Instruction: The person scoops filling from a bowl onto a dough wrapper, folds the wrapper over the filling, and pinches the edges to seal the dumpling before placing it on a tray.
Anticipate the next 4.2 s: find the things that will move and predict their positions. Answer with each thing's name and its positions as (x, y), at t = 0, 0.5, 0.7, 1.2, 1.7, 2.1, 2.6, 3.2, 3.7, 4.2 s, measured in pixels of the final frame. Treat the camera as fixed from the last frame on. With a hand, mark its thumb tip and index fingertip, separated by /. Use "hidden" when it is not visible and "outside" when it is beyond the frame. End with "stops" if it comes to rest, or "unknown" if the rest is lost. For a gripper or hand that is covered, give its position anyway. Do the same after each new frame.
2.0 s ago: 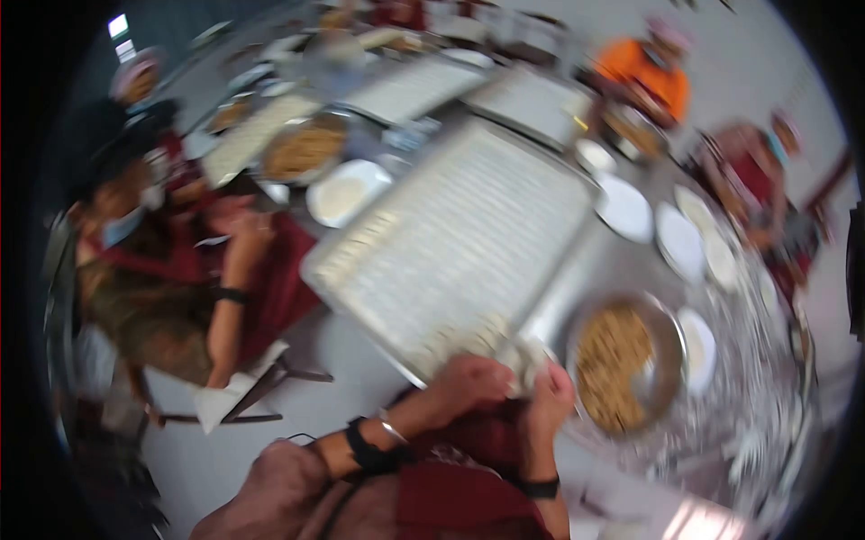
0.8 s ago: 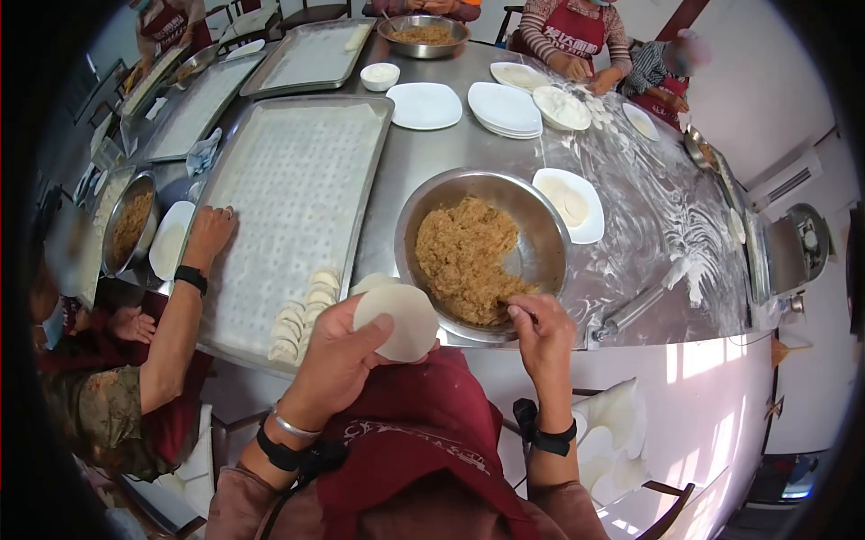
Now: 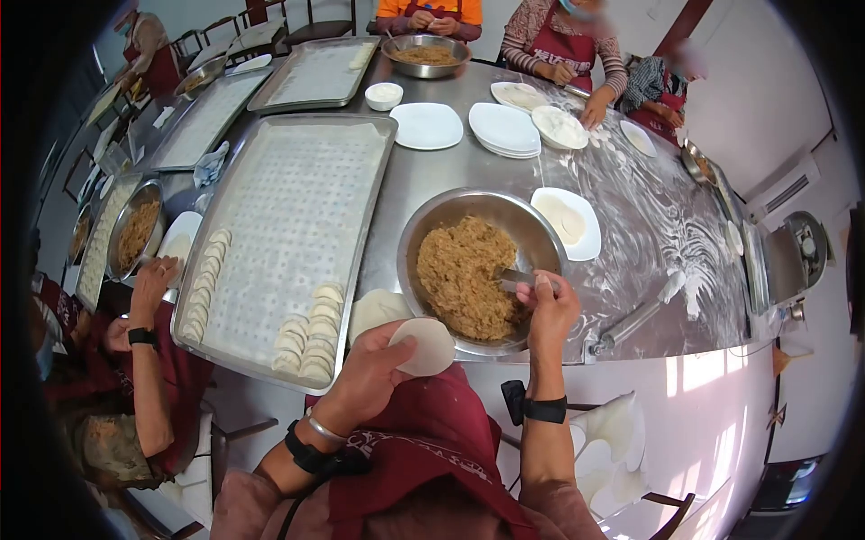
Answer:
round dough wrapper: (423, 347) (414, 325) (412, 317) (409, 300) (389, 296) (393, 309) (394, 316) (396, 320) (403, 321) (397, 335)
flat metal filling spatula: (522, 279) (519, 284) (514, 279) (444, 305) (395, 323) (425, 320) (435, 321) (460, 313) (483, 340) (483, 340)
left hand: (414, 336)/(435, 327) (405, 313)/(426, 303) (398, 303)/(424, 295) (393, 287)/(415, 272) (354, 274)/(395, 277) (395, 304)/(409, 286) (370, 294)/(402, 286) (361, 292)/(404, 292) (369, 295)/(408, 294) (368, 309)/(408, 311)
right hand: (542, 275)/(535, 274) (550, 286)/(540, 282) (550, 287)/(540, 281) (504, 312)/(496, 305) (469, 357)/(466, 345) (501, 315)/(490, 309) (519, 312)/(507, 307) (536, 308)/(524, 302) (525, 341)/(525, 332) (421, 358)/(418, 343)

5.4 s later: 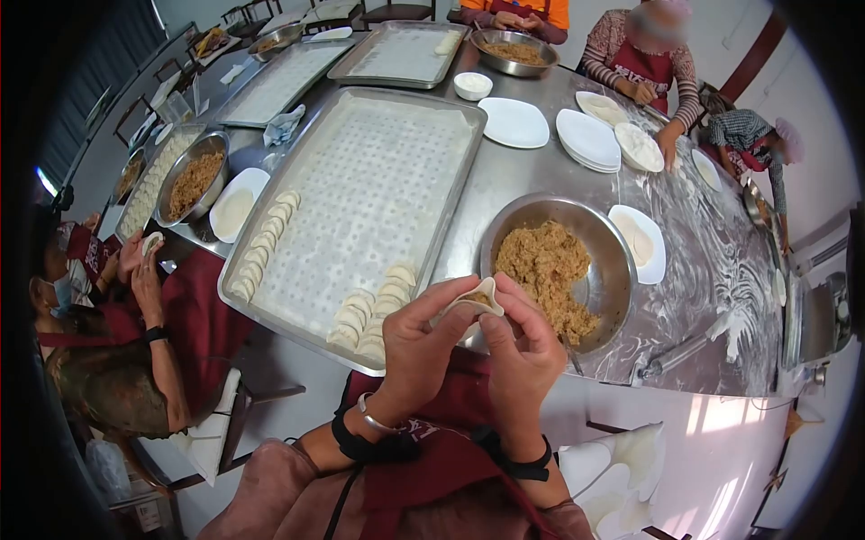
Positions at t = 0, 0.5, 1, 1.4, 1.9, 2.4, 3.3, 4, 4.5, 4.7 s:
round dough wrapper: (478, 300) (481, 306) (476, 320) (484, 329) (478, 340) (478, 321) (477, 328) (473, 348) (477, 343) (475, 339)
left hand: (466, 308)/(470, 280) (475, 321)/(483, 291) (474, 327)/(483, 298) (475, 334)/(488, 305) (475, 346)/(482, 295) (479, 338)/(485, 298) (475, 342)/(482, 294) (480, 349)/(478, 286) (478, 348)/(477, 288) (472, 350)/(484, 300)
right hand: (483, 317)/(494, 295) (495, 320)/(502, 297) (486, 326)/(494, 309) (489, 334)/(498, 309) (478, 349)/(482, 319) (497, 325)/(498, 311) (481, 333)/(490, 312) (466, 353)/(471, 327) (469, 342)/(476, 329) (472, 337)/(480, 323)

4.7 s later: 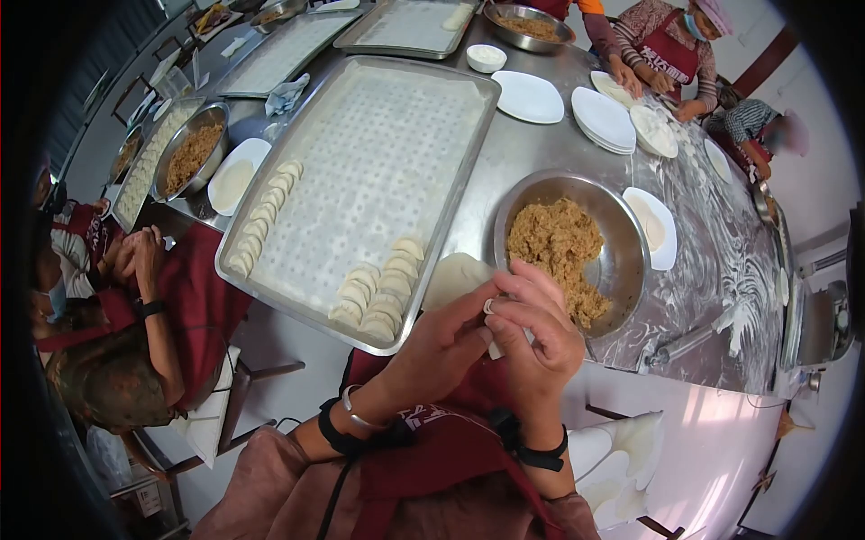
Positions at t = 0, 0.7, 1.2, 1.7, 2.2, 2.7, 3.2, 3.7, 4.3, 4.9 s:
round dough wrapper: (492, 320) (491, 345) (483, 311) (463, 300) (454, 291) (448, 293) (446, 322) (461, 300) (464, 314) (461, 331)
left hand: (488, 332)/(501, 277) (498, 344)/(511, 306) (491, 322)/(495, 285) (448, 286)/(476, 259) (430, 285)/(466, 251) (426, 279)/(466, 258) (428, 287)/(470, 295) (446, 303)/(481, 291) (437, 290)/(480, 294) (437, 295)/(476, 302)
right hand: (490, 318)/(499, 303) (469, 341)/(477, 325) (467, 310)/(475, 269) (469, 289)/(477, 242) (460, 284)/(466, 256) (452, 280)/(454, 262) (447, 327)/(447, 305) (470, 299)/(474, 287) (464, 300)/(464, 283) (453, 312)/(448, 295)

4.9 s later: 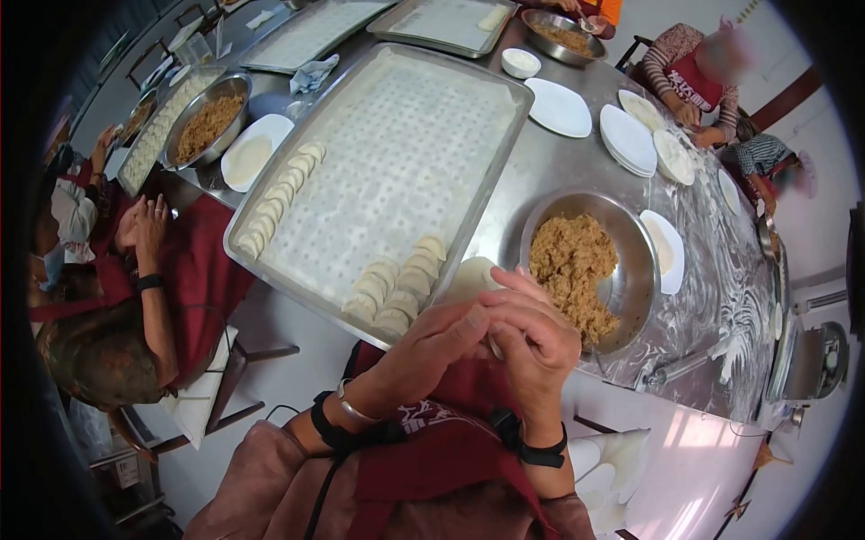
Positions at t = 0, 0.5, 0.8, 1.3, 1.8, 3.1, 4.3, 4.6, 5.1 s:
round dough wrapper: (495, 342) (483, 316) (482, 305) (384, 249) (388, 243) hidden hidden hidden hidden
flat metal filling spatula: (599, 362) (599, 362) (599, 362) (599, 362) (599, 362) (599, 362) (599, 362) (602, 351) (646, 281)
round dough wrapper: hidden hidden hidden (471, 295) (471, 295) (463, 292) (521, 368) (550, 366) (542, 353)
left hand: (476, 304)/(508, 313) (465, 290)/(498, 286) (450, 277)/(488, 280) (391, 261)/(401, 235) (386, 243)/(394, 227) (398, 270)/(406, 255) (521, 350)/(532, 343) (559, 346)/(566, 345) (548, 335)/(556, 332)
right hand: (488, 322)/(487, 305) (485, 315)/(485, 284) (472, 306)/(502, 256) (485, 317)/(493, 284) (507, 332)/(507, 313) (468, 282)/(474, 269) (618, 381)/(637, 356) (598, 354)/(604, 346) (658, 307)/(663, 298)

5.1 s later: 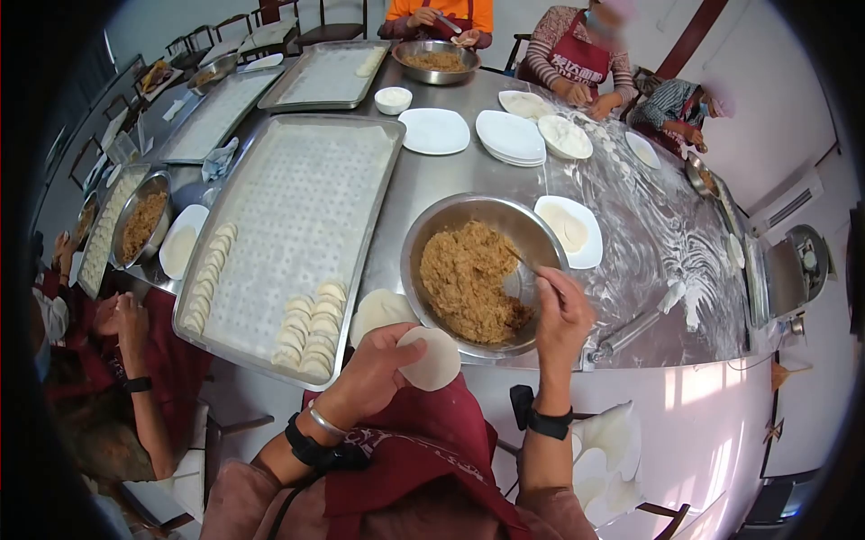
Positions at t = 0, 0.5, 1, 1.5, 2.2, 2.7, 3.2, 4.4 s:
flat metal filling spatula: (524, 262) (526, 284) (519, 274) (521, 280) (483, 298) (406, 321) (447, 325) (541, 302)
round dough wrapper: (428, 358) (419, 355) (418, 355) (417, 354) (402, 304) (381, 301) (391, 312) (399, 330)
right hand: (545, 283)/(547, 272) (553, 294)/(550, 286) (541, 281)/(538, 276) (544, 280)/(540, 276) (521, 298)/(513, 292) (431, 362)/(423, 353) (499, 319)/(486, 314) (571, 309)/(571, 300)

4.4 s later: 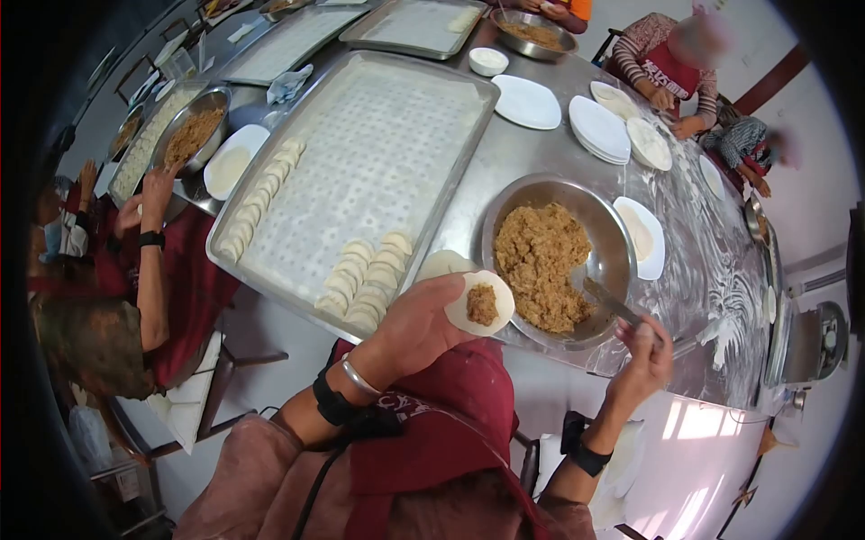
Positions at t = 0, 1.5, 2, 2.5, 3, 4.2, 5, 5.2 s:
flat metal filling spatula: (615, 305) (541, 324) (575, 324) hidden hidden hidden hidden hidden
left hand: (461, 272)/(490, 270) (468, 277)/(503, 290) (471, 276)/(500, 282) (472, 288)/(503, 289) (492, 320)/(505, 298) (473, 297)/(482, 272) (479, 307)/(491, 282) (478, 308)/(492, 284)
right hand: (644, 320)/(644, 311) (594, 318)/(587, 310) (580, 334)/(582, 327) (497, 341)/(503, 325) (499, 303)/(502, 293) (490, 299)/(501, 285) (489, 308)/(500, 289) (487, 308)/(500, 289)

